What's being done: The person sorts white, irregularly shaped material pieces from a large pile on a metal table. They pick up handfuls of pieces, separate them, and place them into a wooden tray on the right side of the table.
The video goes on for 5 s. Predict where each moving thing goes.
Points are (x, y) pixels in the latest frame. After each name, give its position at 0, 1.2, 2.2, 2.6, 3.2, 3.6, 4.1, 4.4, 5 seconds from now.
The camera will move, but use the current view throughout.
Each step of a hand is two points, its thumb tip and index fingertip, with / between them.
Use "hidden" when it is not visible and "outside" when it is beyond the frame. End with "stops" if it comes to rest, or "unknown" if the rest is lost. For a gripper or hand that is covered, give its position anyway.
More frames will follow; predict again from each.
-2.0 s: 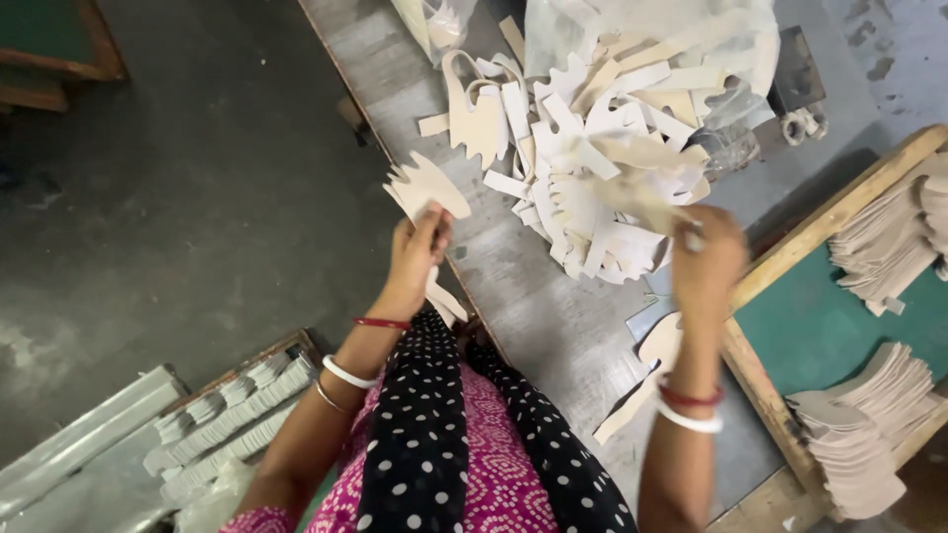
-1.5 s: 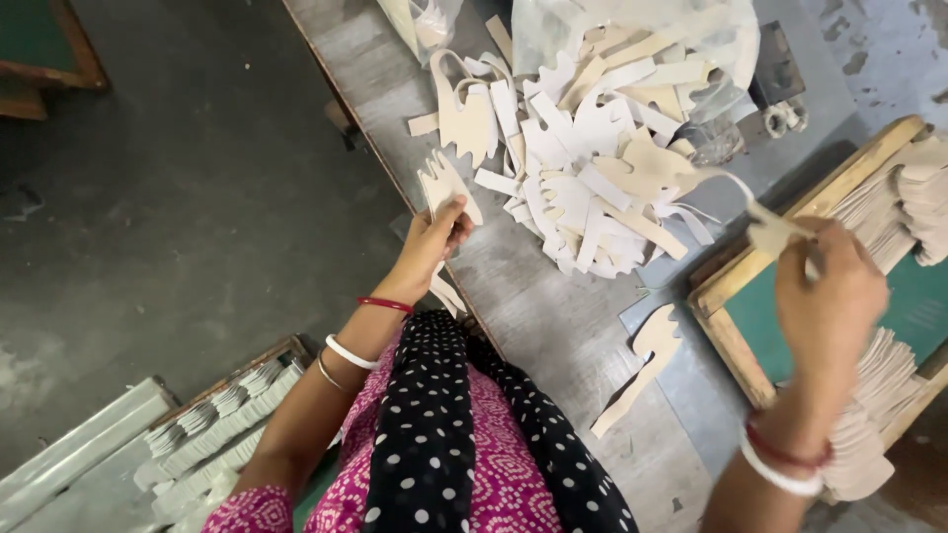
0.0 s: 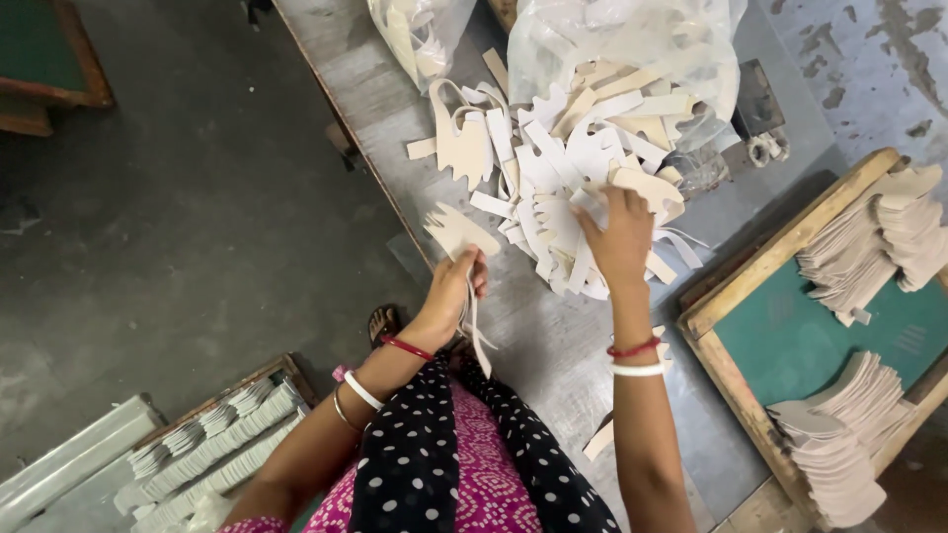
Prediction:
bundle of cream cut pieces: (462, 244) (676, 360) (660, 312) (672, 387) (677, 346) (457, 255) (417, 259) (342, 236) (448, 281)
small stack of cream cut pieces: (604, 434) (604, 434) (654, 376) (633, 418) (636, 384) stops
cream cut piece with straight strap: (652, 200) (625, 220) (625, 220) (625, 220) (625, 220) (612, 216) (434, 270) hidden hidden
white notched piece with strap: hidden hidden hidden hidden hidden hidden (551, 194) (555, 183) (591, 227)
left hand: (471, 247)/(480, 263) (657, 382)/(654, 366) (665, 342)/(651, 343) (644, 378)/(655, 376) (654, 373)/(655, 352) (469, 267)/(486, 277) (433, 262)/(456, 272) (349, 237)/(368, 251) (461, 280)/(481, 300)
right hand: (572, 209)/(599, 191) (656, 425)/(671, 397) (668, 386)/(678, 387) (648, 393)/(662, 392) (712, 396)/(721, 410) (640, 249)/(644, 231) (455, 322)/(444, 287) (561, 244)/(554, 236) (559, 228)/(560, 213)

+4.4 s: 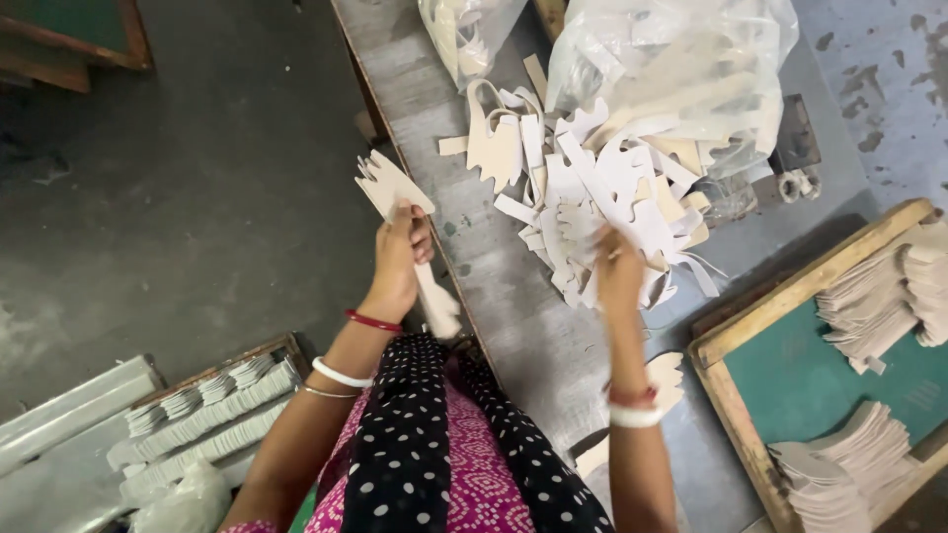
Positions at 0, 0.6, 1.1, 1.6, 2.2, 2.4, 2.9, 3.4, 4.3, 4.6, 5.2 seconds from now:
bundle of cream cut pieces: (397, 200) (488, 263) (461, 232) (449, 231) (496, 235) (522, 218) (495, 238) (495, 224) (494, 209) (527, 219) (512, 221)
white notched piece with strap: (610, 185) (657, 224) (469, 268) hidden hidden hidden hidden hidden hidden hidden hidden
white notched piece with strap: hidden hidden (621, 236) (646, 230) (679, 218) (467, 223) (453, 234) hidden hidden hidden hidden
cream notched piece with strap: hidden hidden hidden hidden hidden hidden (659, 222) (653, 163) (659, 231) hidden hidden
white and cream notched piece: hidden hidden hidden hidden hidden hidden hidden hidden hidden (619, 271) (714, 393)
left hand: (403, 202)/(418, 219) (502, 264)/(517, 287) (478, 237)/(497, 252) (465, 234)/(475, 246) (522, 249)/(528, 265) (533, 235)/(539, 246) (515, 250)/(490, 266) (500, 233)/(510, 258) (504, 220)/(508, 240) (535, 237)/(536, 257) (520, 239)/(517, 257)
right hand: (601, 247)/(594, 240) (614, 226)/(618, 211) (505, 317)/(494, 298) (620, 284)/(637, 269) (647, 239)/(650, 219) (525, 296)/(521, 274) (519, 269)/(506, 265) (618, 221)/(625, 189) (650, 275)/(650, 272) (569, 308)/(570, 298) (674, 425)/(663, 429)

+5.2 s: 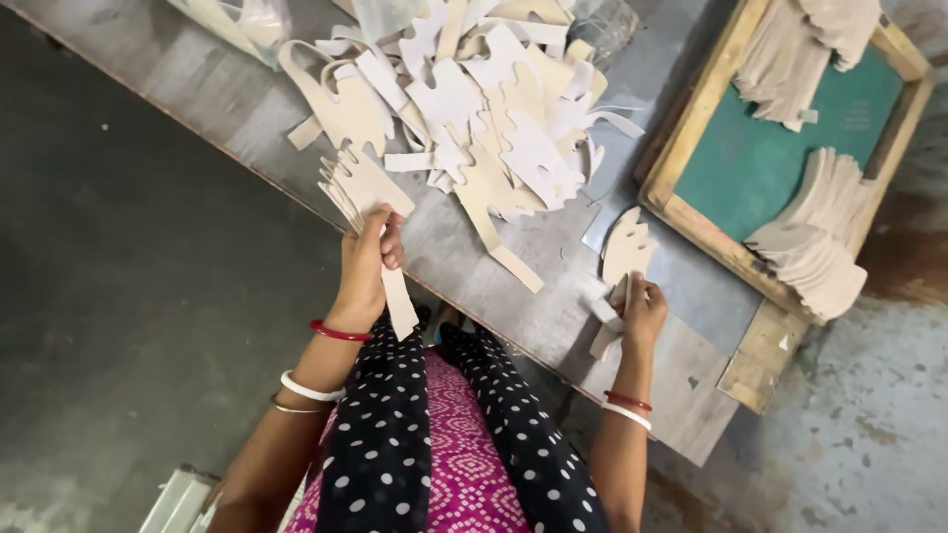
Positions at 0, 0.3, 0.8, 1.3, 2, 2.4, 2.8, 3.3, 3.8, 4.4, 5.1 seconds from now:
bundle of cream cut pieces: (366, 195) (471, 203) (650, 260) (651, 254) (645, 237) (590, 181) (346, 243) (357, 231) (337, 223) (633, 258) (628, 258)
white and cream notched piece: (627, 252) (657, 255) (663, 291) (697, 260) (697, 260) (697, 260) hidden hidden hidden hidden hidden
cream piece with bent strap: (486, 192) (486, 192) (486, 192) (486, 192) (486, 192) (486, 192) (478, 207) (374, 249) hidden hidden hidden
cream notched piece with strap: hidden hidden hidden hidden hidden hidden hidden hidden (556, 169) (626, 296) (631, 292)
left hand: (385, 209)/(394, 227) (489, 239)/(499, 247) (631, 272)/(631, 264) (632, 261)/(631, 257) (631, 249)/(633, 238) (590, 201)/(598, 199) (366, 233)/(379, 238) (376, 237)/(391, 241) (358, 231)/(370, 245) (620, 270)/(617, 260) (614, 263)/(620, 249)
right hand: (641, 277)/(635, 286) (662, 273)/(662, 279) (637, 277)/(634, 272) (638, 328)/(651, 318) (610, 362)/(616, 328) (631, 349)/(634, 312) (477, 263)/(481, 241) (414, 303)/(397, 272) (580, 196)/(571, 195) (615, 301)/(611, 286) (621, 310)/(628, 298)

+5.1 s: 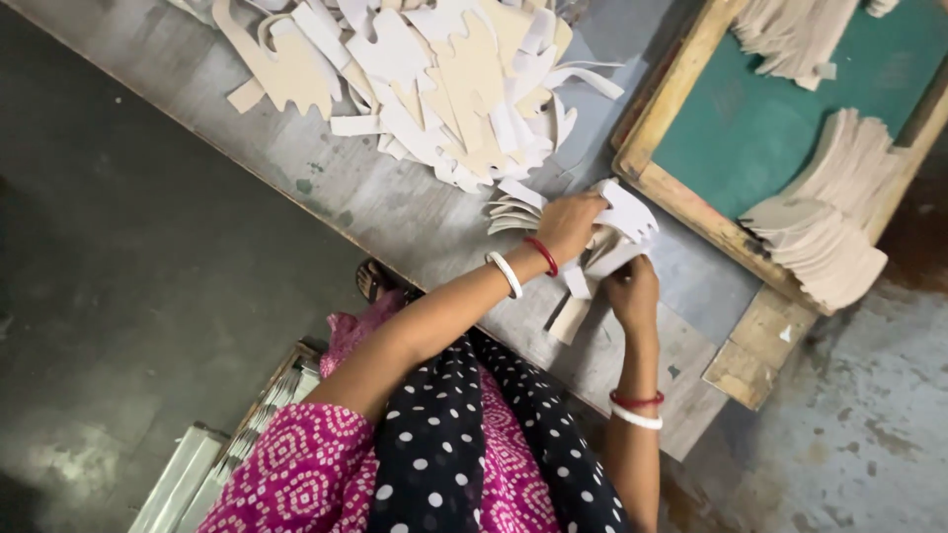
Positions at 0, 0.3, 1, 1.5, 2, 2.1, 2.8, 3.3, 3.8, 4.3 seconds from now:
bundle of cream cut pieces: (615, 215) (618, 206) (616, 207) (344, 200) (341, 210) (356, 203) (194, 210) (299, 214) (267, 189) (159, 238)
cream notched piece with strap: (607, 255) (607, 256) (581, 255) (581, 255) hidden hidden hidden hidden hidden hidden
cream notched piece with strap: hidden hidden hidden (446, 106) (512, 131) (478, 121) (196, 198) hidden hidden hidden
cream notched piece with strap: hidden hidden hidden hidden hidden hidden (459, 138) (466, 132) (278, 193) (158, 226)
left hand: (600, 221)/(606, 205) (603, 223)/(609, 205) (614, 223)/(612, 202) (371, 202)/(399, 218) (375, 215)/(393, 217) (388, 212)/(413, 215) (208, 200)/(250, 196) (332, 219)/(359, 211) (293, 195)/(329, 201) (184, 233)/(224, 234)
right hand: (609, 272)/(618, 259) (583, 297)/(585, 287) (576, 307)/(580, 304) (461, 170)/(478, 154) (560, 155)/(571, 141) (504, 178)/(515, 163) (441, 233)/(447, 215) (473, 181)/(478, 165) (379, 279)/(353, 233) (470, 189)/(478, 168)

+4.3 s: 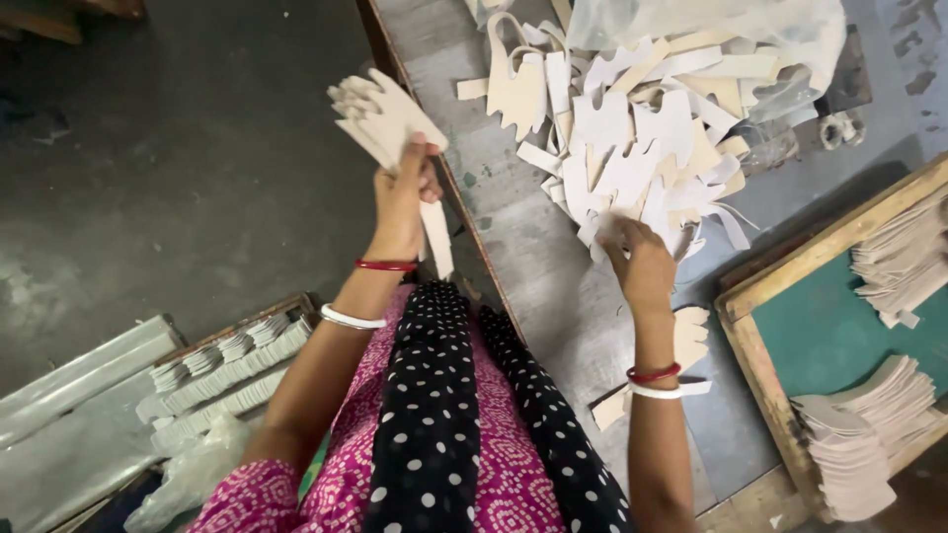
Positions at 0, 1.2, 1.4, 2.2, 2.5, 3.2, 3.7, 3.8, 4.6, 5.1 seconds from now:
bundle of cream cut pieces: (393, 130) (324, 198) (389, 192) (703, 342) (713, 333) (723, 331) (716, 334) (717, 332) (716, 328) (711, 323)
cream piece with looped strap: (515, 89) (517, 43) (553, 120) (672, 376) (682, 362) (704, 357) (697, 364) (701, 364) (708, 353) (699, 348)
left hand: (415, 138)/(433, 157) (353, 211)/(366, 225) (409, 208)/(420, 222) (690, 350)/(691, 341) (690, 330)/(697, 329) (698, 320)/(704, 321) (693, 325)/(698, 327) (693, 328)/(700, 329) (691, 320)/(698, 321) (689, 311)/(697, 313)
right hand: (605, 239)/(620, 227) (536, 85)/(544, 75) (585, 150)/(585, 158) (690, 374)/(683, 363) (682, 366)/(675, 374) (678, 377)/(647, 392) (665, 403)/(646, 394) (669, 402)/(646, 391) (649, 367)/(689, 369) (665, 365)/(677, 376)

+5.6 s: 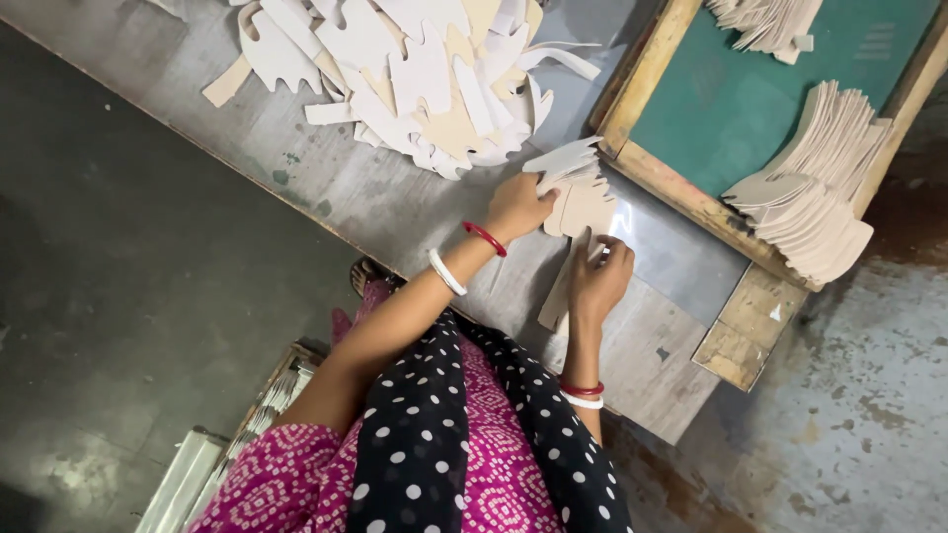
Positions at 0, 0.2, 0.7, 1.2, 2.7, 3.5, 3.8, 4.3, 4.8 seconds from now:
bundle of cream cut pieces: (557, 167) (553, 158) (551, 155) (548, 150) (37, 181) (51, 225) (73, 225) (112, 167) (173, 144)
cream piece with looped strap: (584, 207) (579, 203) (581, 197) (581, 193) (565, 234) stops
white piece with folded strap: (275, 56) (275, 56) (275, 56) (275, 56) (275, 56) (272, 111) outside (455, 25) (455, 25)
left hand: (558, 187)/(544, 174) (550, 190)/(541, 175) (559, 196)/(543, 183) (562, 195)/(536, 166) (59, 193)/(119, 203) (90, 230)/(127, 232) (113, 229)/(143, 231) (163, 186)/(186, 192) (207, 166)/(242, 179)
right hand: (581, 247)/(601, 241) (580, 246)/(600, 234) (574, 248)/(586, 228) (549, 257)/(563, 239) (516, 190)/(533, 161) (229, 119)/(252, 58) (196, 23)/outside (495, 173)/(473, 149) (399, 186)/(432, 172)

